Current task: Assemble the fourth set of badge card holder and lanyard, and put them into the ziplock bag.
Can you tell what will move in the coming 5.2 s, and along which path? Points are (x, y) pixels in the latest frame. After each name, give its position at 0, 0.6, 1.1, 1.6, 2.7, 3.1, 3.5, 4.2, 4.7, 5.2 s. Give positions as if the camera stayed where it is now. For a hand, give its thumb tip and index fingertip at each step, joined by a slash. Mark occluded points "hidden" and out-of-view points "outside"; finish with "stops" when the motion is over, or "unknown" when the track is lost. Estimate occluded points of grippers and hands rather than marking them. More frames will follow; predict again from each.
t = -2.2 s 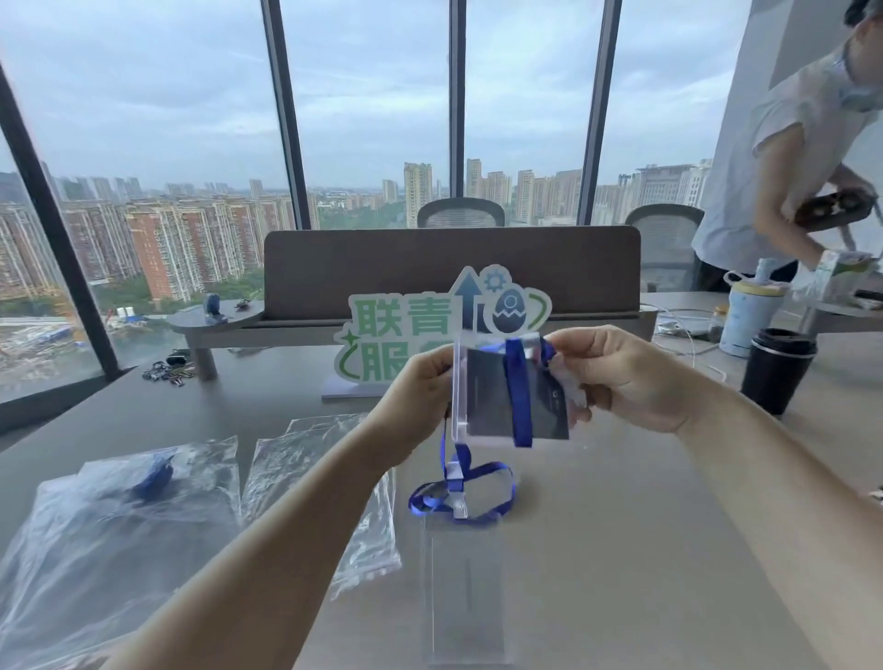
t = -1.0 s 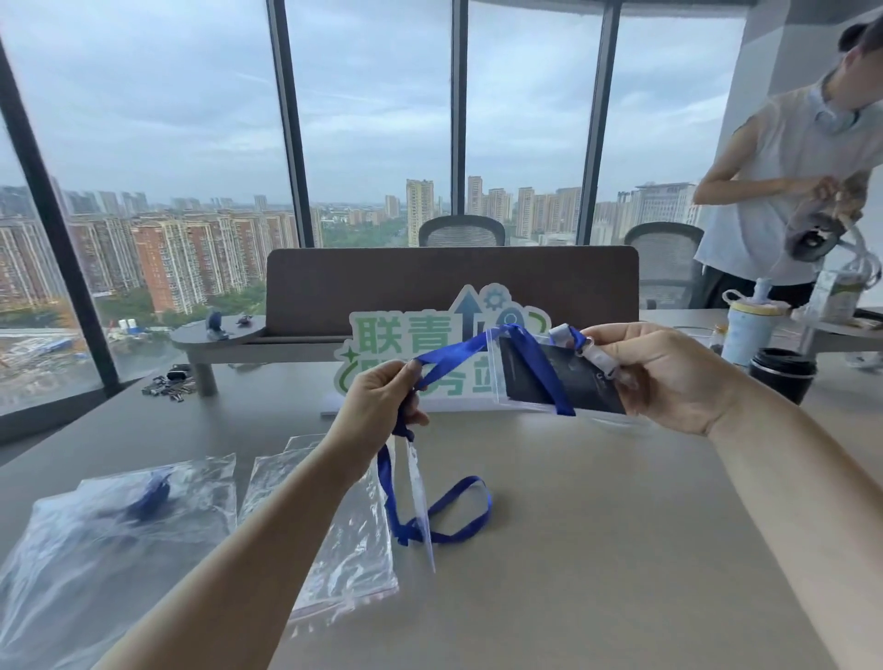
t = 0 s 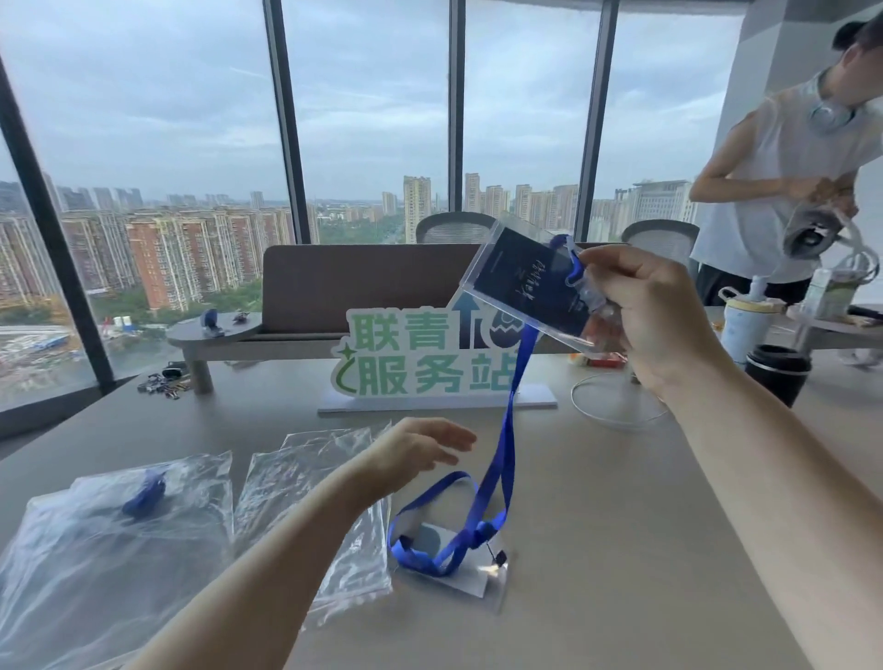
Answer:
dark badge holder with blue lanyard: (531, 283) (551, 302) (552, 368) (566, 327) (540, 376) (571, 349) (561, 483) (547, 473) (527, 503) (477, 482)
white badge holder with blue lanyard: (455, 564) (467, 524) (498, 426) (529, 441) (497, 516) stops
left hand: (436, 462)/(474, 446) (468, 447)/(495, 452) (465, 361)/(484, 377) (469, 366)/(471, 390) (522, 421)/(540, 395) (550, 406)/(564, 437) (528, 376)/(528, 404) (528, 425)/(526, 427) (526, 441)/(508, 440) (319, 616)/(328, 564)
right hand: (583, 270)/(571, 261) (602, 290)/(581, 285) (598, 343)/(574, 346) (613, 328)/(606, 320) (587, 347)/(561, 356) (616, 317)/(593, 323) (561, 420)/(549, 432) (560, 417)/(544, 428) (513, 475)/(519, 477) (484, 469)/(488, 479)

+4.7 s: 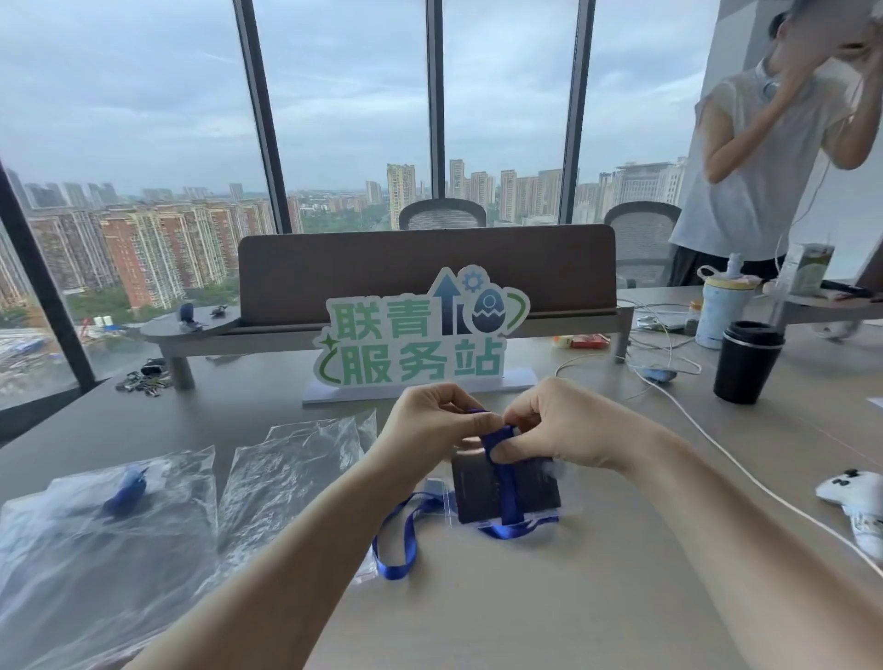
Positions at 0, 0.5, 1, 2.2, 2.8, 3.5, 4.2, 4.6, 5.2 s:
dark badge holder with blue lanyard: (505, 482) (460, 463) (435, 530) (384, 491) (418, 561) (399, 577) (335, 555) (296, 557) (202, 481)
clear ziplock bag: (290, 483) (290, 483) (285, 503) (338, 494) (392, 467) (411, 486) (349, 468) (287, 463) (133, 400)
left hand: (503, 422)/(486, 421) (305, 603)/(313, 552) (350, 512)/(366, 513) (326, 498)/(348, 446) (314, 331)/(315, 331) (399, 314)/(401, 329) (254, 304)/(258, 310) (181, 303)/(181, 310) outside
right hand: (490, 456)/(496, 457) (464, 452)/(468, 462) (436, 492)/(440, 520) (479, 456)/(460, 439) (505, 286)/(495, 288) (400, 319)/(413, 331) (435, 337)/(445, 354) (407, 337)/(463, 367) (221, 257)/(238, 276)

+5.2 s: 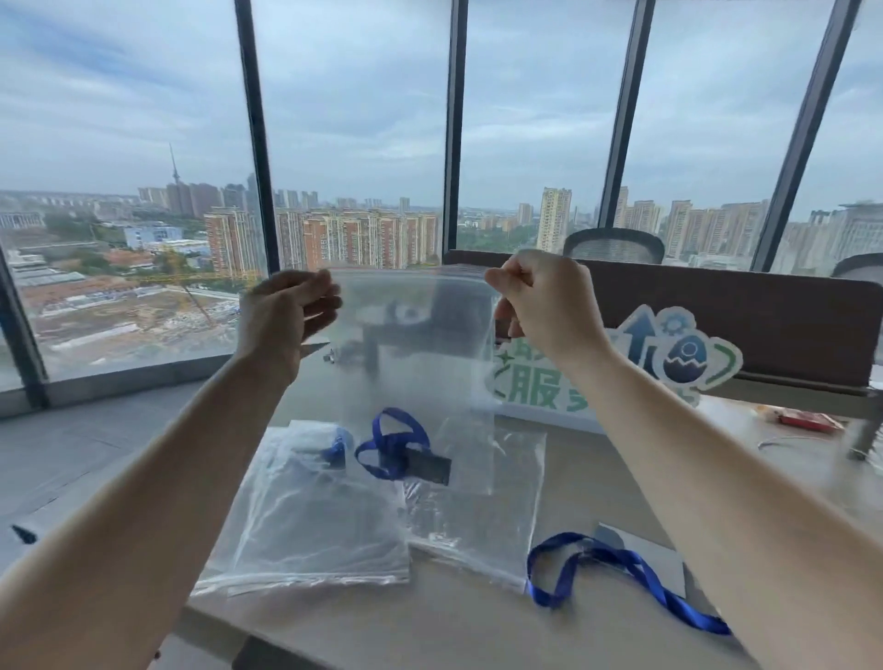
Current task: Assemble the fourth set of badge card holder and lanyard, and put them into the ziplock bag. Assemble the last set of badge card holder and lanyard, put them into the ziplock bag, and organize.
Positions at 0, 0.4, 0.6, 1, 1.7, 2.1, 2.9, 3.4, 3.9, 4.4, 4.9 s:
dark badge holder with blue lanyard: (407, 457) (348, 443) (367, 456) stops
white badge holder with blue lanyard: (639, 561) (639, 561) (639, 561) (642, 561) (685, 421) (736, 429) (734, 578) (693, 431) (680, 548) (663, 542) (664, 581)
clear ziplock bag: (411, 380) (328, 505) (384, 527) stops
clear ziplock bag: (476, 497) (476, 497) (476, 497) (476, 497) (476, 497) (476, 497) (476, 497) (476, 497) (476, 497) (476, 497) (498, 487)
left hand: (329, 277)/(329, 278) (278, 445)/(286, 456) (347, 470)/(333, 492) (594, 560)/(605, 537) (698, 512)/(688, 495) (697, 494)/(702, 525) (678, 492)/(671, 513) (651, 496)/(674, 530) (653, 501)/(643, 506) (546, 525)/(537, 504) (473, 528)/(469, 536)
right hand: (489, 272)/(495, 291) (410, 460)/(427, 479) (500, 486)/(501, 508) (652, 559)/(674, 538) (711, 431)/(702, 434) (762, 424)/(744, 401) (742, 510)/(718, 531) (746, 424)/(714, 413) (705, 474)/(685, 490) (670, 533)/(663, 510) (673, 567)/(679, 534)

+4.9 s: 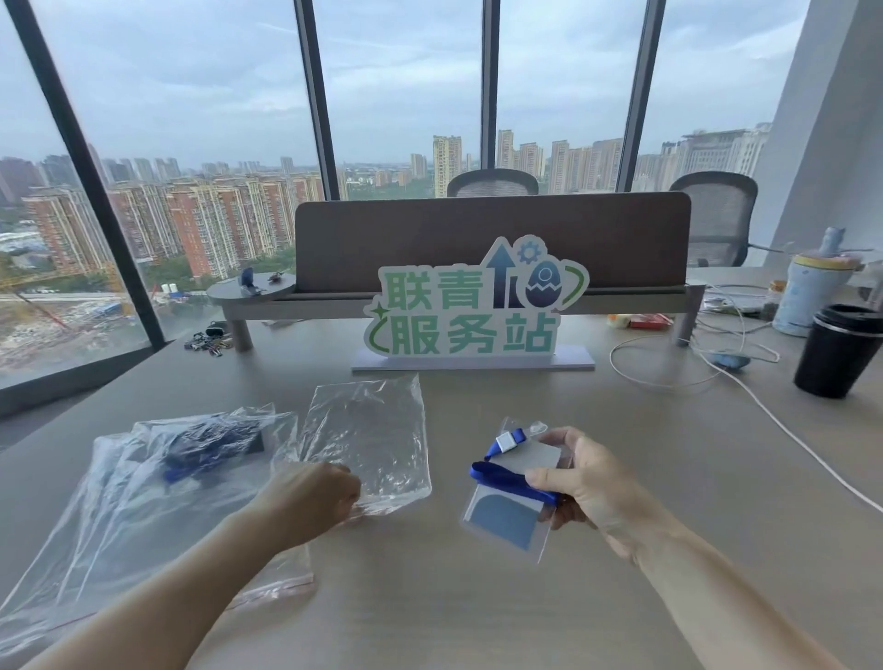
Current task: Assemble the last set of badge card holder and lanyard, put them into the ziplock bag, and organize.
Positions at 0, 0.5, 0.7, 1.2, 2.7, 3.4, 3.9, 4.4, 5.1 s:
white badge holder with blue lanyard: (513, 490) (524, 577) (517, 531) (485, 489) (489, 582) (419, 560) (400, 569) (326, 576) (285, 430)
clear ziplock bag: (366, 442) (444, 460) (445, 464) (437, 464) (534, 479) (437, 451) (400, 455) (328, 463) (255, 339)
left hand: (348, 488)/(349, 496) (474, 482)/(497, 474) (473, 492)/(506, 484) (469, 492)/(499, 479) (493, 303)/(489, 307) (372, 277)/(370, 288) (290, 279)/(288, 295) (262, 317)/(264, 331) (186, 234)/(180, 240)
right hand: (523, 475)/(528, 444) (526, 561)/(515, 546) (527, 520)/(526, 514) (544, 473)/(552, 471) (489, 306)/(501, 315) (513, 308)/(526, 331) (517, 311)/(598, 333) (426, 322)/(443, 312) (329, 237)/(319, 239)

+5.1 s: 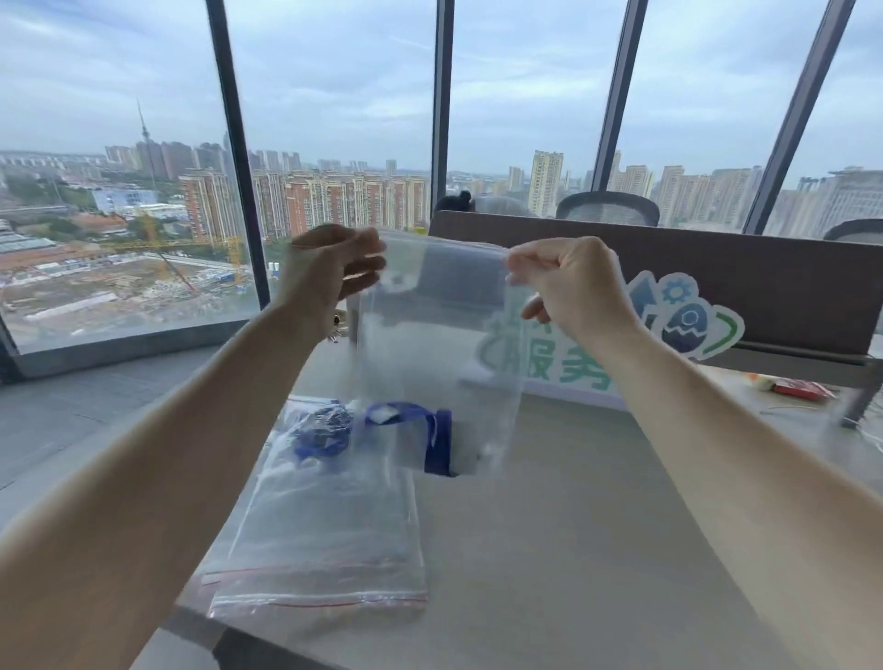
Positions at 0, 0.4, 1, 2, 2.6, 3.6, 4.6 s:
clear ziplock bag: (441, 352) (324, 501) hidden hidden hidden hidden hidden
stack of ziplock bags containing badges: (317, 514) (317, 514) (319, 494) (528, 409) outside hidden outside
left hand: (378, 237)/(373, 243) (286, 421)/(277, 463) (272, 441)/(242, 471) (498, 363)/(517, 358) outside unknown
right hand: (510, 257)/(501, 258) (399, 449)/(419, 494) (381, 502)/(381, 501) (575, 369)/(561, 385) outside unknown

